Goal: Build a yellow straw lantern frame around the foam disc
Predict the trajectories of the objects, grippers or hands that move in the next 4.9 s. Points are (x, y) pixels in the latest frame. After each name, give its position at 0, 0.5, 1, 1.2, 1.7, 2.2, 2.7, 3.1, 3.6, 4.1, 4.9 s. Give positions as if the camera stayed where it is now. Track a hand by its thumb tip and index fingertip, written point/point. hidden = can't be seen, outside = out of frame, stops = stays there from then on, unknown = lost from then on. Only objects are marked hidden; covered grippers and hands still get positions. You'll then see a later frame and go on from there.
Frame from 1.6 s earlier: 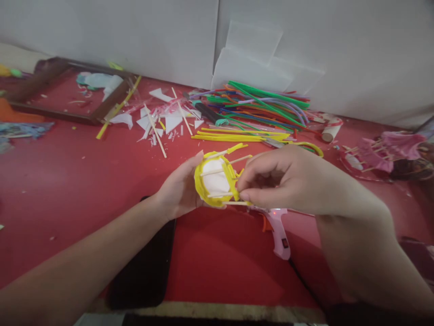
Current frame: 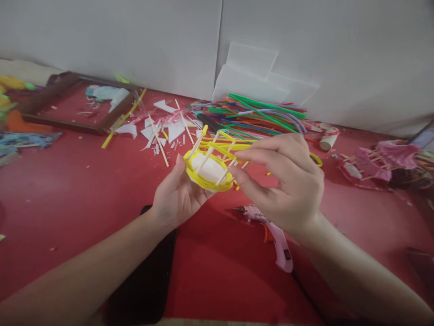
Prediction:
yellow straw lantern frame on foam disc: (210, 166) (210, 166) (203, 166) (200, 164) (204, 166) (205, 167) (202, 172) (206, 175) (208, 176) (209, 182) (205, 181)
pink hot glue gun: (273, 227) (273, 227) (273, 227) (273, 227) (273, 227) (273, 227) (270, 218) (282, 211) (310, 202) (302, 247) (298, 247)
left hand: (191, 151)/(213, 144) (192, 153)/(214, 148) (182, 152)/(210, 145) (179, 149)/(206, 146) (183, 151)/(216, 149) (185, 150)/(215, 148) (182, 159)/(207, 151) (183, 158)/(210, 148) (190, 158)/(217, 157) (192, 155)/(216, 150) (182, 153)/(208, 143)
right hand: (236, 162)/(230, 164) (235, 164)/(233, 164) (239, 165)/(229, 158) (242, 162)/(229, 163) (236, 163)/(229, 162) (235, 164)/(229, 167) (271, 231)/(290, 242) (284, 230)/(293, 230) (282, 209)/(287, 216) (275, 243)/(272, 240) (277, 242)/(269, 237)

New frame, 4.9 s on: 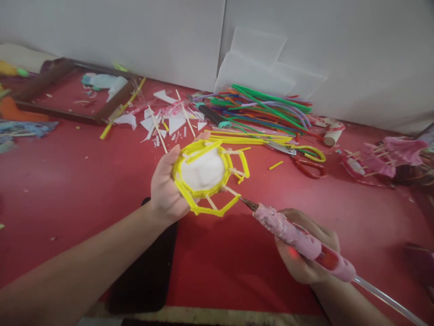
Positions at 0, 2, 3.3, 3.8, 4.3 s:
yellow straw lantern frame on foam disc: (207, 174) (213, 181) (213, 181) (212, 180) (209, 176)
pink hot glue gun: (300, 240) hidden (317, 229) (315, 219) (312, 206)
left hand: (183, 143)/(210, 134) (193, 149)/(220, 141) (192, 148)/(222, 142) (193, 149)/(221, 143) (190, 147)/(224, 150)

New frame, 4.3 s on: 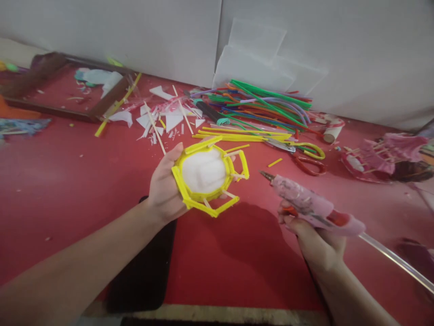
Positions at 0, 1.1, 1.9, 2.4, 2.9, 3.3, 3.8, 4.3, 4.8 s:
yellow straw lantern frame on foam disc: (207, 174) (194, 154) (200, 159) (203, 166) (210, 176) (211, 178) (208, 176) (205, 172) (205, 173)
pink hot glue gun: (311, 204) (276, 210) stops
short yellow straw piece: (242, 174) (242, 174) (237, 179) (261, 162) (270, 143) (261, 155) hidden hidden hidden
left hand: (187, 144)/(222, 147) (170, 140)/(206, 141) (181, 147)/(204, 143) (183, 148)/(204, 147) (188, 154)/(202, 135) (190, 155)/(206, 136) (190, 152)/(207, 142) (189, 147)/(218, 144) (189, 147)/(215, 145)
right hand: (283, 209)/(281, 214) (271, 225)/(287, 234) (244, 176)/(238, 180) (263, 169)/(260, 176) (255, 151)/(263, 158) (246, 162)/(257, 167) (262, 142)/(260, 132) (270, 138)/(272, 138) (271, 136)/(266, 133)

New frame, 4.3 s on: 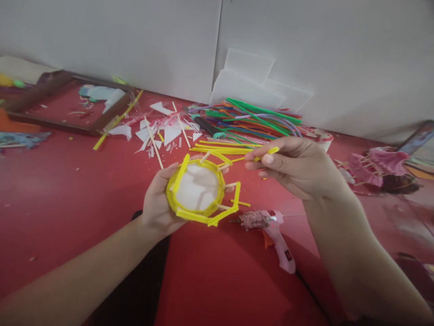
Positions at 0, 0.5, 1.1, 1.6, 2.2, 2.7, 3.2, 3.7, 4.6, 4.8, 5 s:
short yellow straw piece: (267, 154) (266, 153) (266, 153) (251, 169) (246, 181) (243, 184) (243, 184) (242, 179) (238, 181) stops
left hand: (186, 165)/(213, 162) (185, 165)/(210, 163) (183, 165)/(211, 165) (188, 167)/(205, 165) (185, 169)/(204, 157) (188, 168)/(203, 168) (187, 170)/(204, 164) (190, 167)/(212, 173) stops
right hand: (261, 159)/(264, 157) (261, 156)/(258, 153) (267, 152)/(260, 154) (247, 170)/(252, 171) (237, 183)/(252, 186) (234, 185)/(247, 187) (232, 185)/(247, 188) (243, 169)/(247, 165) (242, 205)/(230, 165) stops

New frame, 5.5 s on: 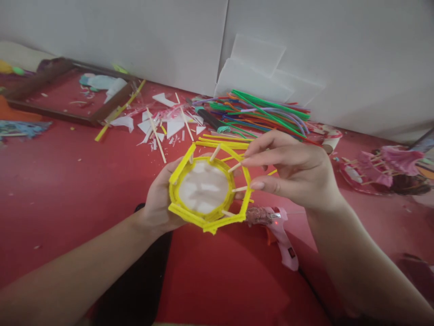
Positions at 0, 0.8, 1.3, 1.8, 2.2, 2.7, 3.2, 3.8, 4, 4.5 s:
yellow straw lantern frame on foam disc: (207, 188) (206, 188) (210, 198) (212, 201) (213, 201) (203, 181) (202, 182) (203, 181) (203, 177) (201, 167)
short yellow straw piece: (246, 176) (246, 176) (253, 189) (255, 197) (256, 198) (241, 167) (239, 167) (240, 166) (240, 164) (237, 159)
left hand: (193, 158)/(222, 165) (191, 160)/(216, 167) (193, 163)/(218, 166) (193, 165)/(219, 160) (193, 165)/(218, 161) (185, 155)/(206, 157) (183, 156)/(203, 159) (183, 155)/(205, 159) (177, 147)/(211, 156) (178, 146)/(208, 151)
right hand: (245, 188)/(241, 166) (245, 197)/(239, 166) (249, 167)/(244, 168) (244, 181)/(246, 187) (245, 180)/(244, 187) (244, 165)/(243, 172) (240, 175)/(240, 178) (238, 175)/(239, 177) (242, 167)/(239, 174) (256, 147)/(255, 161)

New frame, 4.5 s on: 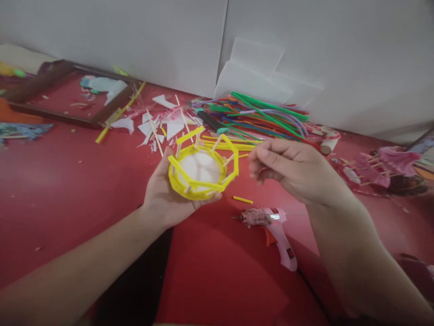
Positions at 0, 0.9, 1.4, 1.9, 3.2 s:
yellow straw lantern frame on foam disc: (201, 168) (210, 169) (206, 178) (214, 174) (209, 183)
pink hot glue gun: (273, 223) (282, 220) (297, 186) (303, 190) (312, 240)
left hand: (178, 148)/(208, 153) (186, 154)/(213, 155) (190, 157)/(213, 161) (190, 158)/(227, 167) (181, 145)/(209, 128)
right hand: (254, 150)/(254, 163) (289, 238)/(292, 232) (277, 205)/(305, 218) (280, 208)/(278, 203) (282, 232)/(276, 226)

